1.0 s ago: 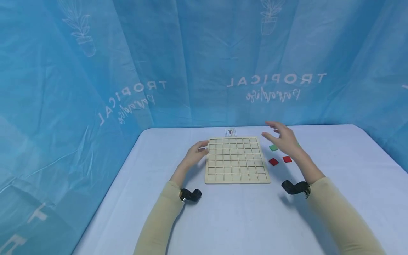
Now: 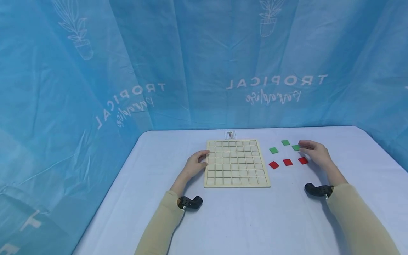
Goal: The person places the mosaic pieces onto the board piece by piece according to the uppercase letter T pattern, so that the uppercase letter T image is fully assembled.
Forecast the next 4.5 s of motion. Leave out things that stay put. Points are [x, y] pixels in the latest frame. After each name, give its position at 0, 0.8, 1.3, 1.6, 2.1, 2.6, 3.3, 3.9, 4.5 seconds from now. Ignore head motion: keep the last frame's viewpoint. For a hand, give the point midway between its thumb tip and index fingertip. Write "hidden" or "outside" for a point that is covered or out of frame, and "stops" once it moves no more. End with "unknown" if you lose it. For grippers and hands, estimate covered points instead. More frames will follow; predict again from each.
green square tile: [296, 147] [294, 150] [296, 140] [283, 135] [260, 135] [237, 138] [227, 146] stops
right hand: [294, 144] [292, 148] [293, 138] [280, 134] [257, 134] [234, 137] [224, 144] [222, 147] [225, 137]

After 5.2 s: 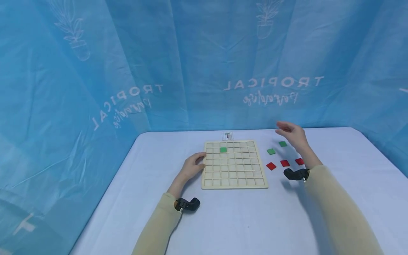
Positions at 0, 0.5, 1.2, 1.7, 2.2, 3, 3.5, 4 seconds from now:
green square tile: [282, 144] [282, 144] [282, 145] [281, 145] [271, 137] [237, 138] [230, 143] [230, 149]

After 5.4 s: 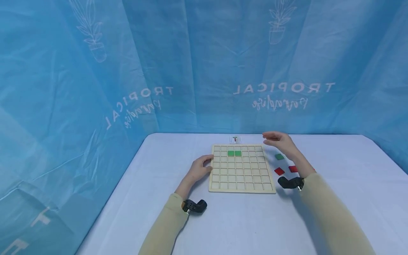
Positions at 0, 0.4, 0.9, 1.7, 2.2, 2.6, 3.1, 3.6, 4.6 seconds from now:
green square tile: [279, 157] [279, 157] [279, 156] [280, 148] [262, 145] [250, 145] [245, 150] [245, 153] [245, 154]
right hand: [257, 137] [274, 146] [274, 154] [275, 146] [258, 142] [247, 143] [242, 148] [241, 151] [245, 146]

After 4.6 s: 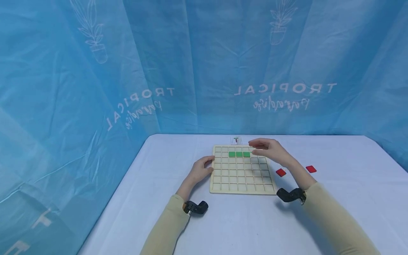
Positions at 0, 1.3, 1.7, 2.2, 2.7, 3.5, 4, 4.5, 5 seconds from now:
red square tile: [311, 169] [311, 169] [311, 169] [312, 170] [311, 155] [259, 148] [244, 151] [240, 156] [240, 160]
right hand: [246, 147] [309, 165] [307, 166] [308, 167] [307, 154] [255, 146] [240, 149] [237, 155] [236, 159]

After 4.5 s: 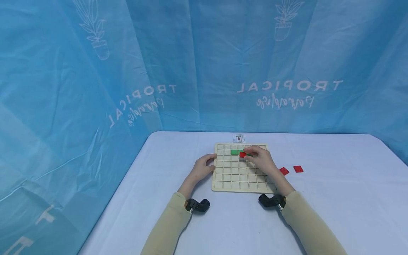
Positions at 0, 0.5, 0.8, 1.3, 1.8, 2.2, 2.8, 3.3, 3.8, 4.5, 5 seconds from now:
red square tile: [298, 169] [298, 169] [298, 169] [298, 169] [298, 169] [298, 169] [298, 169] [299, 169] [299, 168] [282, 151] [251, 152]
right hand: [239, 153] [238, 157] [238, 157] [238, 154] [253, 143] [284, 148] [294, 162] [294, 167] [295, 165] [280, 149] [248, 150]

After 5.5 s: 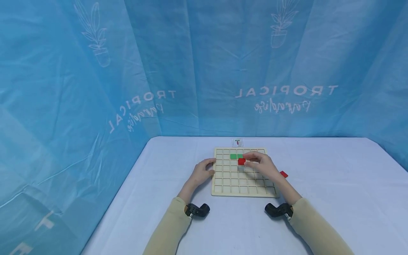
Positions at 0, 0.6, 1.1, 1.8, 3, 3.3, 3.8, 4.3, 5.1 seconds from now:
red square tile: [284, 174] [284, 174] [284, 174] [284, 174] [283, 171] [282, 160] [254, 160] [242, 167] [242, 174]
right hand: [239, 159] [238, 165] [239, 161] [275, 159] [279, 169] [279, 158] [252, 159] [239, 166] [238, 173]

